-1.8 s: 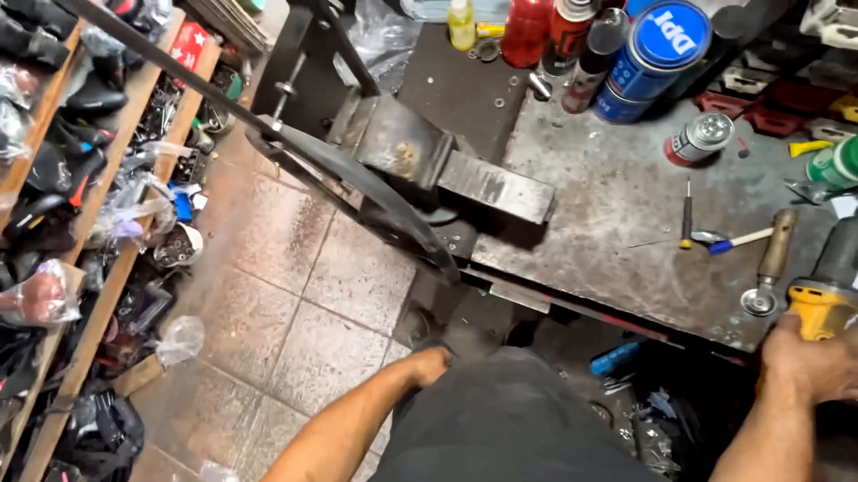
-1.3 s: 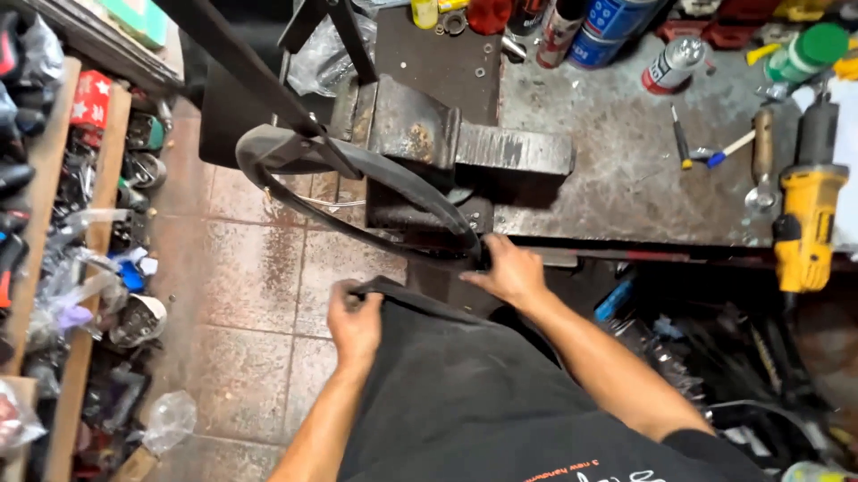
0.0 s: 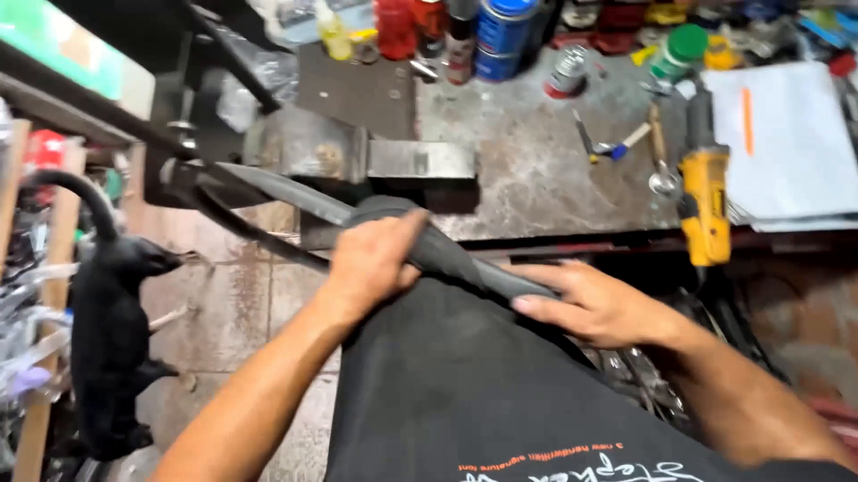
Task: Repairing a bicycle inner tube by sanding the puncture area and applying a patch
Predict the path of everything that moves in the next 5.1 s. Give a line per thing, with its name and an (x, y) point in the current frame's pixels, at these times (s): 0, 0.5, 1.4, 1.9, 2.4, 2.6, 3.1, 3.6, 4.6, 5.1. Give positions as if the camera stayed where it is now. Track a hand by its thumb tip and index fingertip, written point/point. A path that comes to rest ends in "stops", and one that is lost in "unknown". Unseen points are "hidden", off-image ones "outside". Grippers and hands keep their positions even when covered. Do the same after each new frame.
black bicycle inner tube: (351, 217) (340, 214) (349, 194) (313, 128) (304, 168) (287, 187) (291, 211) (297, 185) stops
small rubber cement can: (566, 74) (566, 74) (566, 74) (566, 74) (566, 74) (566, 74) (557, 73) (558, 230) (500, 274) (567, 194)
metal cap with applicator brush: (572, 60) (572, 60) (572, 60) (572, 60) (572, 60) (572, 60) (560, 62) (534, 217) (477, 270) (524, 202)
left hand: (419, 266)/(423, 214) (411, 266)/(414, 218) (445, 244)/(459, 223) (334, 312)/(331, 283) (315, 321)/(316, 302) (335, 281)/(331, 257) (437, 266)/(426, 256) (549, 240)/(522, 207) (482, 296)/(466, 250) (517, 209)/(493, 194)
right hand: (512, 301)/(488, 277) (547, 293)/(526, 287) (485, 275)/(484, 281) (423, 171)/(422, 183) (382, 220)/(388, 179) (390, 229)/(390, 186) (536, 92)/(564, 49) (557, 243)/(486, 232) (479, 295)/(476, 224) (525, 229)/(536, 163)

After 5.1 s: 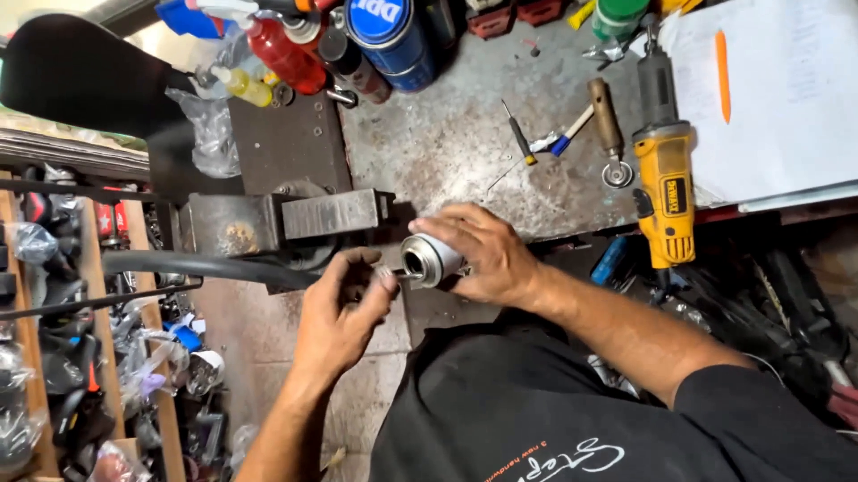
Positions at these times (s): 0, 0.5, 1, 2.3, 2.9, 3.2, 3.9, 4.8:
black bicycle inner tube: (221, 268) (221, 268) (221, 268) (221, 268) (196, 267) (175, 301) (128, 236) (188, 286)
small rubber cement can: (434, 258) (437, 243) (438, 241) (509, 189) stops
metal cap with applicator brush: (386, 278) (385, 273) (386, 260) (286, 345) (173, 360) (155, 357) (124, 374) (201, 333)
left hand: (390, 279)/(377, 259) (393, 293)/(375, 253) (398, 278)/(373, 243) (304, 355)/(296, 331) (181, 370)/(179, 338) (176, 367)/(163, 338) (159, 388)/(135, 363) (242, 346)/(222, 338)
right hand: (427, 278)/(413, 219) (430, 261)/(421, 208) (430, 265)/(422, 204) (489, 212)/(533, 177) (294, 283)/(290, 249) (282, 321)/(282, 296) (276, 207)/(289, 220) (331, 307)/(314, 290)

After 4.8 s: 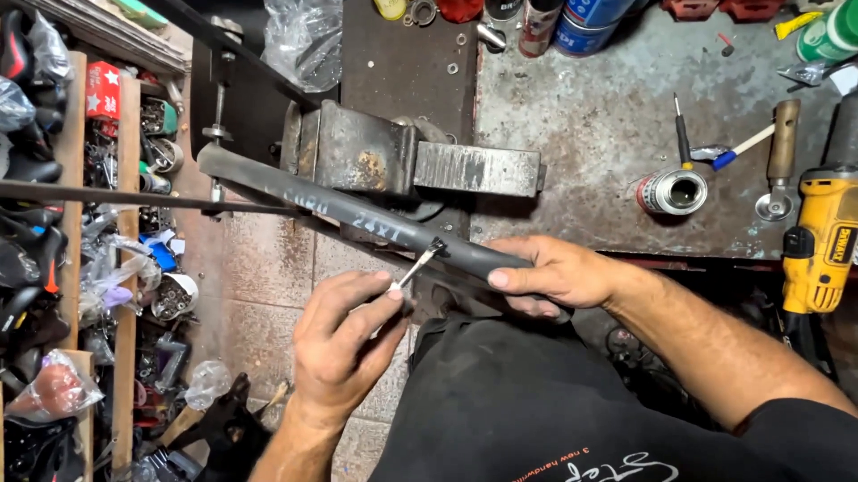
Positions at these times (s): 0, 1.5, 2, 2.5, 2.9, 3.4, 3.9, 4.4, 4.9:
black bicycle inner tube: (375, 225) (387, 216) (366, 215) (368, 220) (365, 215) (356, 212) (362, 214) (362, 215) (371, 223)
metal cap with applicator brush: (394, 289) (397, 258) (396, 252) (397, 263) (379, 266) (382, 263) (372, 246) (405, 256) (411, 283)
left hand: (407, 310)/(397, 297) (416, 272)/(376, 244) (417, 263)/(375, 234) (418, 278)/(383, 241) (400, 282)/(366, 247) (408, 282)/(376, 243) (397, 262)/(365, 227) (431, 272)/(401, 239) (436, 301)/(406, 267)
right hand: (497, 284)/(459, 257) (502, 277)/(483, 240) (498, 279)/(481, 237) (510, 261)/(478, 257) (522, 258)/(489, 258) (506, 276)/(475, 257) (505, 277)/(473, 260) (503, 278)/(473, 267) (500, 283)/(466, 262)

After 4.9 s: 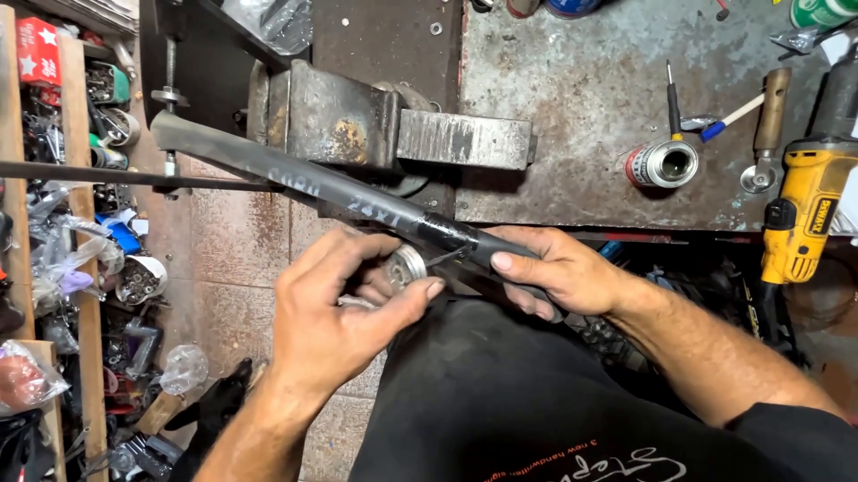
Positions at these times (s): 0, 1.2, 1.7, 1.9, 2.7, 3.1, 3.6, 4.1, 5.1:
black bicycle inner tube: (362, 201) (352, 200) (340, 196) (342, 197) (338, 190) (333, 191) (337, 185) (360, 190) (343, 181)
metal cap with applicator brush: (406, 266) (381, 250) (378, 252) (372, 238) (374, 244) (416, 256) (381, 243) (364, 260) (343, 261)
left hand: (434, 285)/(400, 249) (409, 269)/(371, 231) (403, 275)/(363, 232) (395, 257)/(357, 221) (389, 263)/(350, 226) (429, 280)/(394, 239) (401, 263)/(360, 222) (392, 284)/(350, 239) (366, 286)/(336, 251)
right hand: (497, 263)/(460, 240) (494, 269)/(486, 223) (497, 264)/(488, 215) (503, 260)/(476, 220) (515, 235)/(502, 263) (513, 237)/(508, 264) (502, 256)/(467, 224) (501, 261)/(475, 218) (453, 249)/(456, 205)

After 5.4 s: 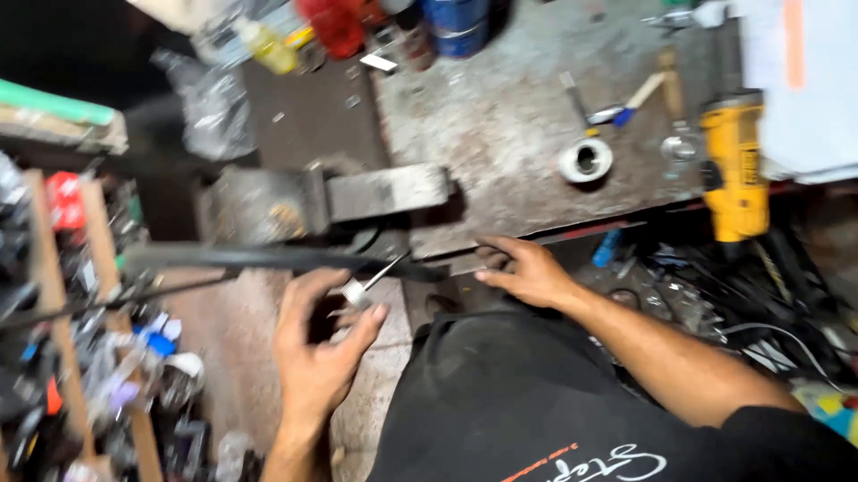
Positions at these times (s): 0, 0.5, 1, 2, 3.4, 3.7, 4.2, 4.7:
small rubber cement can: (585, 162) (570, 160) (518, 254) (530, 478) (570, 9) stops
metal cap with applicator brush: (355, 293) (496, 190) (471, 223) (499, 334) outside stops
left hand: (377, 308)/(348, 279) (541, 203)/(527, 161) (508, 270)/(483, 234) (505, 479)/(521, 404) unknown
right hand: (480, 277)/(476, 239) (546, 186)/(581, 134) (495, 271)/(509, 225) outside/(460, 401) outside outside outside outside

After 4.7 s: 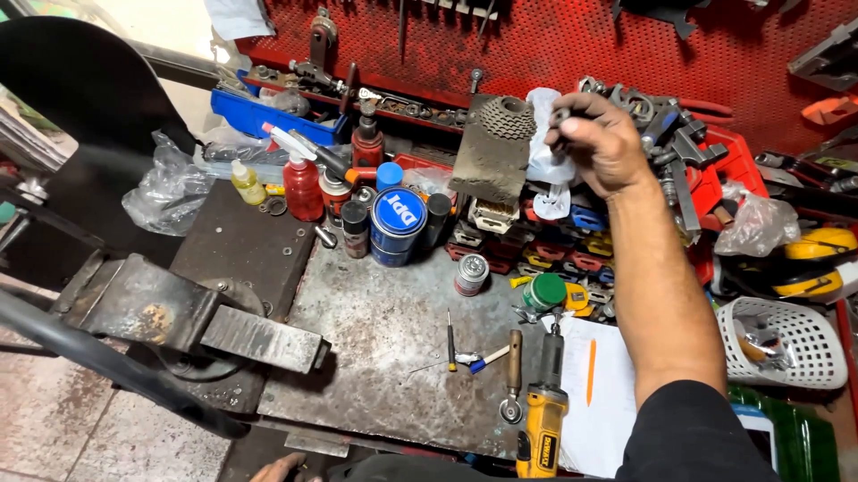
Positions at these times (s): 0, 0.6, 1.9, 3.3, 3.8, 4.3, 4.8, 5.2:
small round metal part: (560, 118) (414, 320) (348, 415) outside (281, 477) (403, 410) (428, 368) hidden
left hand: (318, 479)/(304, 453) outside/(303, 467) (350, 428)/(345, 395) outside outside/(276, 464) (401, 425)/(397, 398) (423, 389)/(420, 358) (335, 435)/(334, 414)
right hand: (563, 126)/(559, 106) (422, 308)/(399, 303) (354, 409)/(323, 394) outside (289, 479)/(279, 469) (405, 422)/(398, 396) (432, 381)/(421, 353) unknown

